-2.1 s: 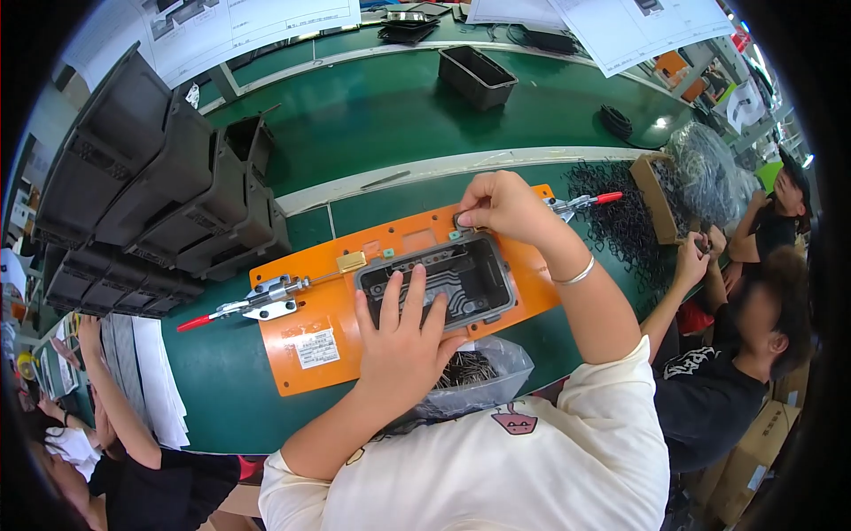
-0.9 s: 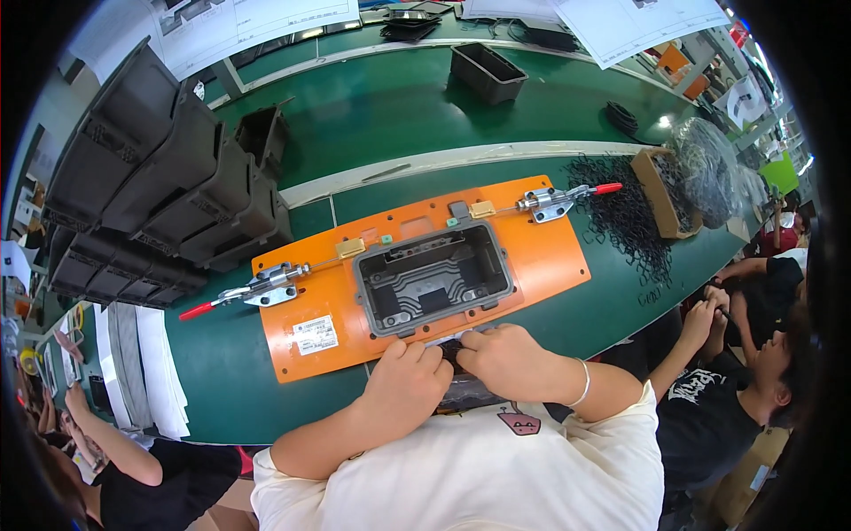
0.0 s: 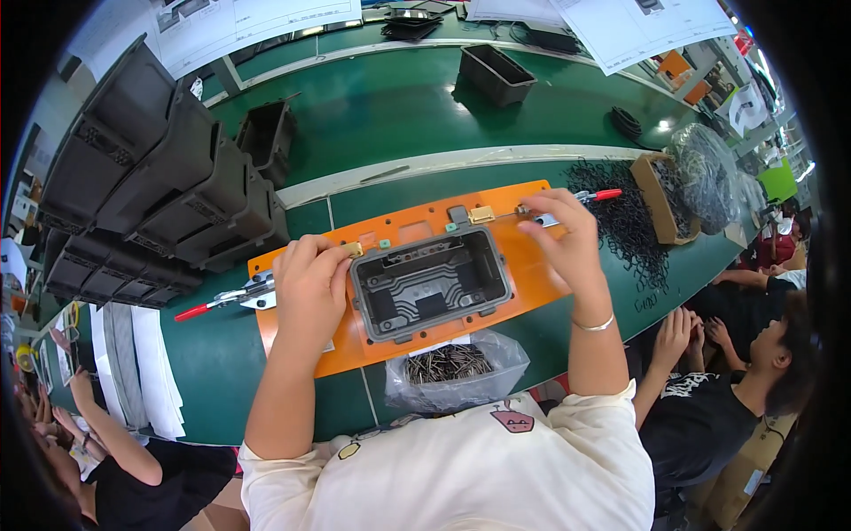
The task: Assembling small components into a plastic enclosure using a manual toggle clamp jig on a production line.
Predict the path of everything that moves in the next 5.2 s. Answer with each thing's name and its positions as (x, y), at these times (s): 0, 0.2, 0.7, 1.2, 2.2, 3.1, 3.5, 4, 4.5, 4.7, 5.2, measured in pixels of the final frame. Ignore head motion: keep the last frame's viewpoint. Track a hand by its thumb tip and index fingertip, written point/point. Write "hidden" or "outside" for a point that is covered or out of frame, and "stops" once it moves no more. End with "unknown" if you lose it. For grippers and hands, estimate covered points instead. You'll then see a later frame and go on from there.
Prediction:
red-handled toggle clamp lever: (606, 194) (606, 194) (606, 194) (606, 194) (606, 194) (606, 194) (610, 185) (615, 175) (620, 178) (623, 179) (609, 194)
small gray plastic latch: hidden hidden hidden (508, 302) (367, 239) stops
left hand: (346, 261)/(346, 254) (350, 263)/(347, 251) (430, 261)/(426, 237) (476, 336)/(482, 302) (429, 334)/(414, 295) (423, 329)/(409, 291) (452, 287)/(446, 247) (461, 238)/(442, 225) (458, 241)/(441, 218) (329, 268)/(312, 249) (173, 311)/(188, 298)
right hand: (525, 226)/(526, 202) (578, 215)/(584, 198) (580, 260)/(591, 248) (521, 315)/(529, 280) (373, 239)/(376, 226) (369, 240)/(380, 228) (578, 151)/(593, 146) (641, 137)/(627, 162) (500, 179)/(501, 176) (651, 142)/(660, 145) (375, 245)/(377, 223)

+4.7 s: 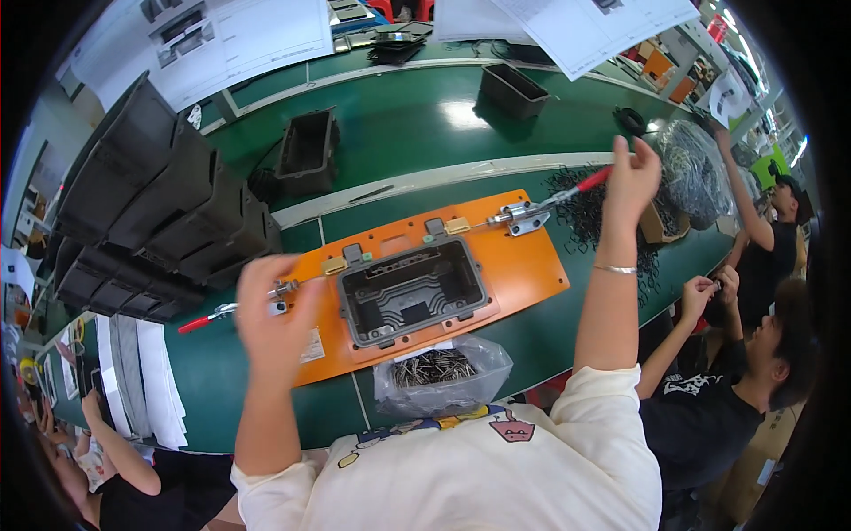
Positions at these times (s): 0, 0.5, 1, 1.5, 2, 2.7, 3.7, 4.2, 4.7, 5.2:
dark gray plastic enclosure: (412, 289) (412, 289) (412, 289) (412, 289) (412, 289) (407, 268) (415, 222) (435, 98) (490, 106) (490, 106)
dark gray plastic enclosure: (307, 151) (307, 151) (307, 151) (307, 151) (307, 151) (307, 151) (307, 151) (307, 151) (367, 120) (404, 267)
red-handled toggle clamp lever: (594, 179) (582, 196) stops
red-handled toggle clamp lever: (194, 325) (199, 327) (186, 301) (264, 271) (193, 326) stops
small gray plastic latch: (435, 227) (435, 227) (435, 227) (435, 227) (435, 227) (460, 183) (445, 157) hidden hidden hidden
small gray plastic latch: (352, 254) (349, 254) (349, 254) (349, 251) (353, 254) (333, 235) hidden hidden hidden hidden
left hand: (313, 282)/(296, 265) (175, 328)/(189, 317) (167, 277)/(173, 287) (277, 255)/(271, 265) (317, 317)/(301, 329) (337, 292)/(335, 298) (338, 286)/(350, 284) (403, 316)/(380, 316) (384, 315)/(356, 282) (374, 341)/(336, 299)
right hand: (618, 139)/(629, 140) (357, 261)/(358, 241) (357, 265)/(365, 246) (359, 258)/(365, 244) (467, 282)/(489, 258) (484, 258)/(511, 247) (493, 221)/(518, 214) (450, 129)/(470, 119) (339, 162)/(342, 152) (356, 354)/(353, 325)

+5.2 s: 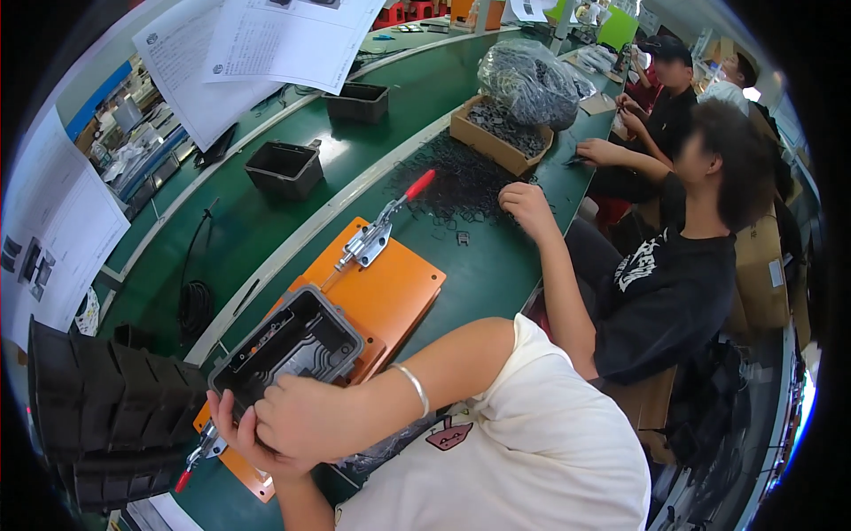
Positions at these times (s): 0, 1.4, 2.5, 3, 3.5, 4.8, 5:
dark gray plastic enclosure: (286, 356) (308, 367) stops
small gray plastic latch: hidden (355, 381) (298, 302) (291, 307) stops
left hand: (296, 430)/(247, 414) (369, 393)/(350, 391) (384, 369)/(333, 345) (373, 379)/(327, 349) (359, 416)/(325, 355) (362, 379)/(316, 346) (346, 360)/(308, 333)
right hand: (299, 442)/(280, 423) (367, 388)/(353, 371) (300, 307)/(300, 295) (296, 285)/(296, 270) (392, 422)/(383, 413) (371, 213)/(378, 192) (429, 162)/(442, 161)

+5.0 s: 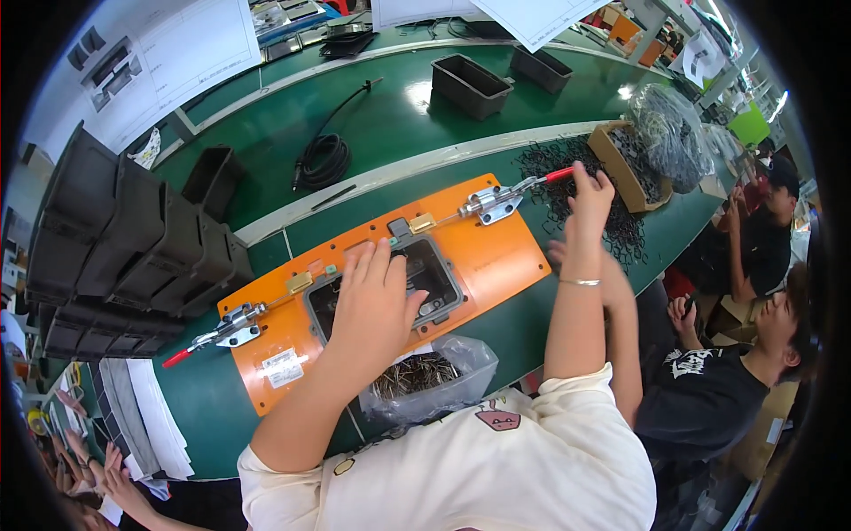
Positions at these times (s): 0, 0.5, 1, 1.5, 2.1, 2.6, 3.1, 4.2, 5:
red-handled toggle clamp lever: (558, 174) (551, 158) (549, 156) (557, 161) (557, 162) (550, 157) (556, 159) hidden (563, 180)
left hand: (422, 305)/(397, 262) (408, 291)/(399, 256) (403, 284)/(399, 255) (393, 231)/(384, 220) (396, 241)/(386, 224) (400, 243)/(385, 220) (414, 248)/(394, 216) (410, 250)/(393, 209) (261, 355)/(231, 338)
right hand: (571, 159)/(578, 164) (573, 101)/(578, 137) (562, 97)/(571, 127) (578, 111)/(582, 138) (578, 111)/(585, 140) (558, 95)/(569, 130) (574, 101)/(580, 132) (427, 171)/(451, 189) (505, 237)/(513, 230)

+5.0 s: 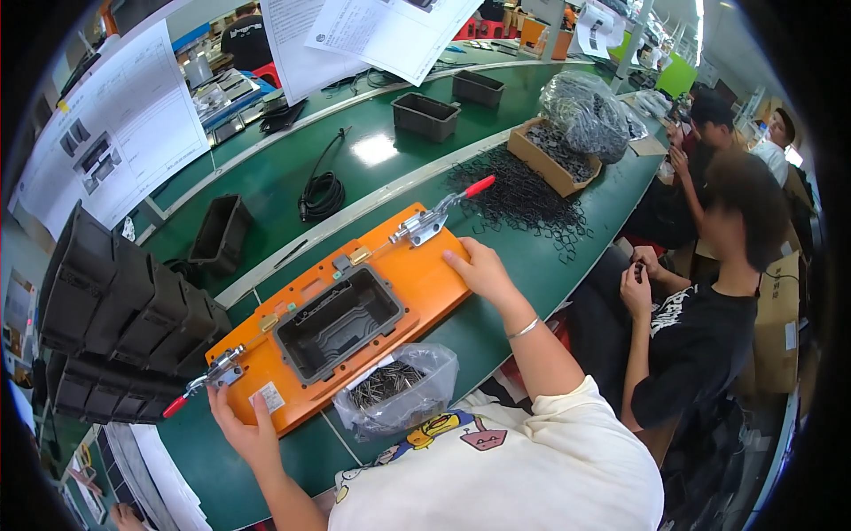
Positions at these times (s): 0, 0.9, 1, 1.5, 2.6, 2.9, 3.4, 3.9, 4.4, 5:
left hand: (251, 398)/(222, 386) (258, 426)/(235, 413) (259, 427)/(236, 412) (258, 426)/(236, 413) (232, 428)/(218, 415) (222, 429)/(208, 416) (228, 431)/(213, 418) (230, 432)/(214, 419) (248, 436)/(230, 423) (272, 411)/(238, 378)
right hand: (445, 252)/(454, 245) (492, 290)/(499, 271) (492, 288)/(499, 270) (491, 289)/(498, 271) (496, 320)/(486, 310) (514, 403)/(499, 411) (582, 306)/(597, 271) (402, 333)/(400, 314) (372, 375)/(386, 346) (379, 372)/(389, 345)

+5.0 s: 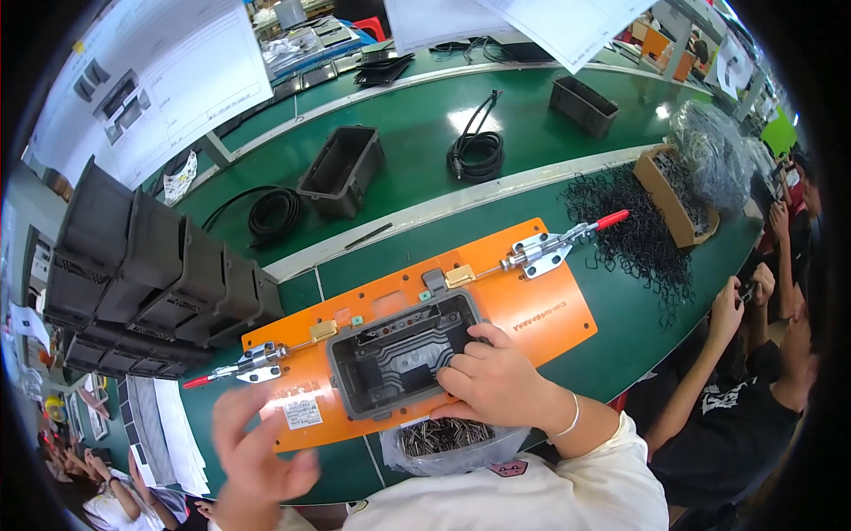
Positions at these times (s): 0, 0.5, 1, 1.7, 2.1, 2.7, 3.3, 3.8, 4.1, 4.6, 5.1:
dark gray plastic enclosure: (342, 170) (344, 164) (392, 184) (21, 344) (54, 312) (53, 334) stops
small gray plastic latch: hidden hidden hidden hidden hidden hidden hidden (422, 453) (384, 435) (351, 301) (357, 300)
left hand: (305, 448)/(270, 413) (376, 205)/(347, 196) (325, 278)/(309, 238) unknown
right hand: (439, 412)/(460, 386) (433, 412)/(457, 382) (438, 404)/(453, 372) (441, 399)/(456, 367) (443, 401)/(455, 365) (436, 406)/(443, 371) (612, 273)/(625, 279) (429, 462)/(436, 450) (394, 440)/(395, 426) (354, 301)/(355, 286) (362, 307)/(365, 292)

